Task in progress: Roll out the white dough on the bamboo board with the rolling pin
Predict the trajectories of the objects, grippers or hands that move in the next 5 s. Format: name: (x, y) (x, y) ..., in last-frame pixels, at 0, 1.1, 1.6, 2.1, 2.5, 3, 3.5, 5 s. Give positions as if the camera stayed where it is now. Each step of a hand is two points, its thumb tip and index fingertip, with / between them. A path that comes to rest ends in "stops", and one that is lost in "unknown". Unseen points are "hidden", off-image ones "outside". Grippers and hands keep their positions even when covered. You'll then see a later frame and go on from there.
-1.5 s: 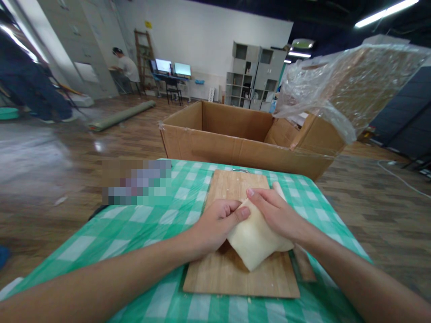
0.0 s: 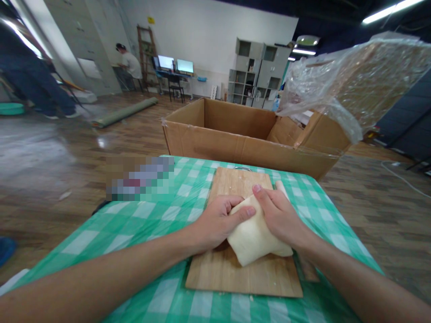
white dough sheet: (256, 233) (258, 227) (257, 225) (258, 227) (256, 224) (257, 225) (259, 221) (250, 223)
left hand: (257, 209)/(255, 221) (247, 197)/(250, 212) (245, 196)/(249, 210) (248, 198)/(249, 212) (247, 197)/(244, 212) (247, 196)/(252, 209) (244, 193)/(246, 206) (247, 203)/(246, 212)
right hand: (252, 187)/(254, 213) (244, 203)/(243, 212) (246, 195)/(254, 214) (249, 191)/(248, 212) (258, 182)/(255, 210) (251, 188)/(254, 209) (247, 193)/(254, 205) (248, 193)/(251, 205)

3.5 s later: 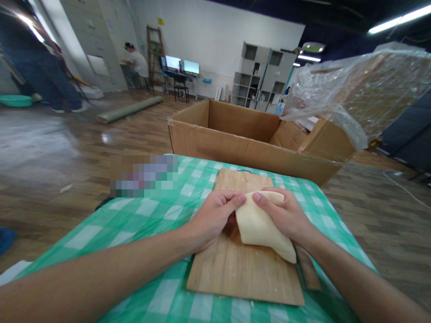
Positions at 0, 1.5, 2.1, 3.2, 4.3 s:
white dough sheet: (263, 224) (253, 226) (254, 228) (257, 222) (244, 224)
left hand: (248, 195)/(250, 208) (251, 205)/(249, 215) (250, 206)/(245, 216) (248, 197)/(243, 207) (234, 221)/(203, 236)
right hand: (252, 196)/(258, 208) (253, 196)/(255, 208) (251, 202)/(254, 213) (266, 204)/(268, 214) (285, 220)/(307, 228)

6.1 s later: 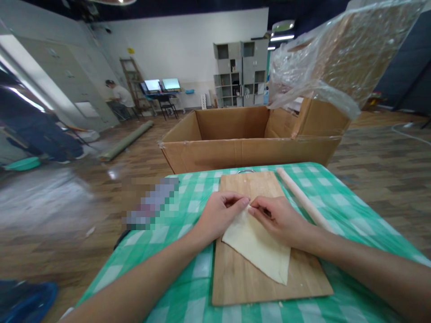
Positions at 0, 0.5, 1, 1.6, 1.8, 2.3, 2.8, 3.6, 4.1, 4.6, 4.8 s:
left hand: (251, 201)/(252, 206) (251, 208)/(254, 203) (249, 206)/(252, 203) (249, 208)/(251, 207) (249, 206)/(249, 204) (247, 206)/(249, 210) (250, 205)/(251, 205) (247, 205)/(248, 209) (249, 205)/(246, 207) (250, 209)/(244, 198) (252, 209)/(250, 208)
right hand: (251, 210)/(253, 218) (251, 208)/(252, 214) (252, 207)/(250, 209) (253, 211)/(252, 215) (252, 210)/(249, 205) (253, 212)/(248, 214) (249, 207)/(248, 211) (250, 210)/(249, 213) (251, 213)/(250, 218) (250, 209)/(251, 216) (252, 205)/(251, 211)

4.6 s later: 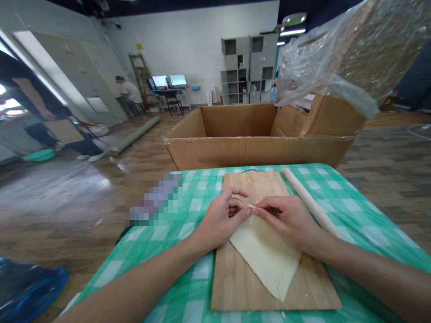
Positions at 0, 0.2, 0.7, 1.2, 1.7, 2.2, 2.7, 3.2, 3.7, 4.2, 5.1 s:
white dough sheet: (266, 249) (267, 247) (269, 247) (264, 237) (259, 232) (261, 244) stops
wooden rolling pin: (312, 205) (312, 205) (312, 205) (312, 205) (312, 205) (312, 205) (321, 179) (255, 209) (255, 197) (258, 213) (257, 212)
left hand: (254, 211)/(248, 199) (256, 212)/(253, 210) (256, 211)/(258, 215) (252, 204)/(253, 207) (243, 197)/(245, 201) (238, 197)/(240, 194) (236, 198)/(239, 197) (245, 202)/(246, 190) (246, 190)/(245, 187) (251, 224)/(242, 199) (252, 219)/(243, 198)
right hand: (254, 211)/(254, 218) (256, 207)/(255, 213) (256, 204)/(255, 208) (257, 204)/(255, 208) (261, 196)/(260, 209) (284, 181)/(294, 185) (303, 181)/(310, 189) (262, 209)/(262, 204) (263, 188)/(257, 185) (267, 228)/(266, 199) (268, 222)/(266, 197)

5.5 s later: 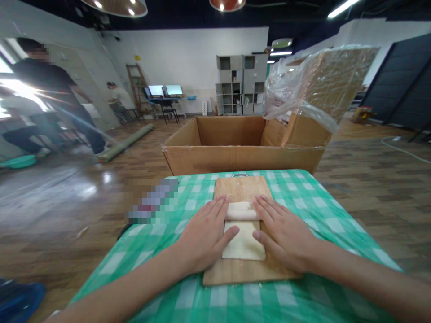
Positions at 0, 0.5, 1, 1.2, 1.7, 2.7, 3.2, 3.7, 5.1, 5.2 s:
wooden rolling pin: (242, 214) (240, 202) (240, 219) (242, 205) (240, 226) (241, 232) (242, 224) (243, 227) (248, 265) (248, 263)
left hand: (237, 230)/(232, 203) (236, 197)/(232, 190) (233, 244)/(229, 210) (236, 204)/(230, 193) (235, 261)/(228, 220) (237, 268)/(231, 224) (241, 229)/(231, 205) (242, 228)/(233, 205) outside/(242, 268) outside/(241, 259)
right hand: (254, 234)/(252, 204) (248, 201)/(250, 190) (253, 256)/(250, 215) (248, 205)/(248, 194) (255, 275)/(251, 224) (255, 279)/(252, 227) (246, 232)/(247, 204) (247, 227)/(245, 207) outside/(259, 266) outside/(258, 260)

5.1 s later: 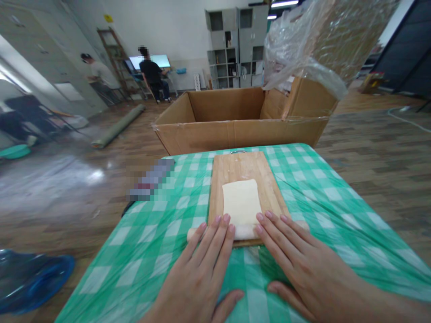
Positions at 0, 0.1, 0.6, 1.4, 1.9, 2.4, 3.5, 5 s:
wooden rolling pin: (246, 232) (246, 231) (246, 231) (247, 240) (246, 240) (246, 223) (244, 213) (237, 186)
left hand: (241, 293)/(240, 235) (239, 283)/(239, 228) (238, 271)/(237, 223) (228, 250)/(240, 227) (232, 250)/(238, 220) (238, 217)/(234, 194) (236, 200)/(228, 181) (231, 170)/(226, 165)
right hand: (270, 291)/(256, 232) (268, 286)/(255, 228) (264, 263)/(256, 217) (273, 247)/(253, 226) (264, 251)/(252, 220) (258, 218)/(248, 197) (251, 202)/(248, 180) (244, 175)/(245, 164)

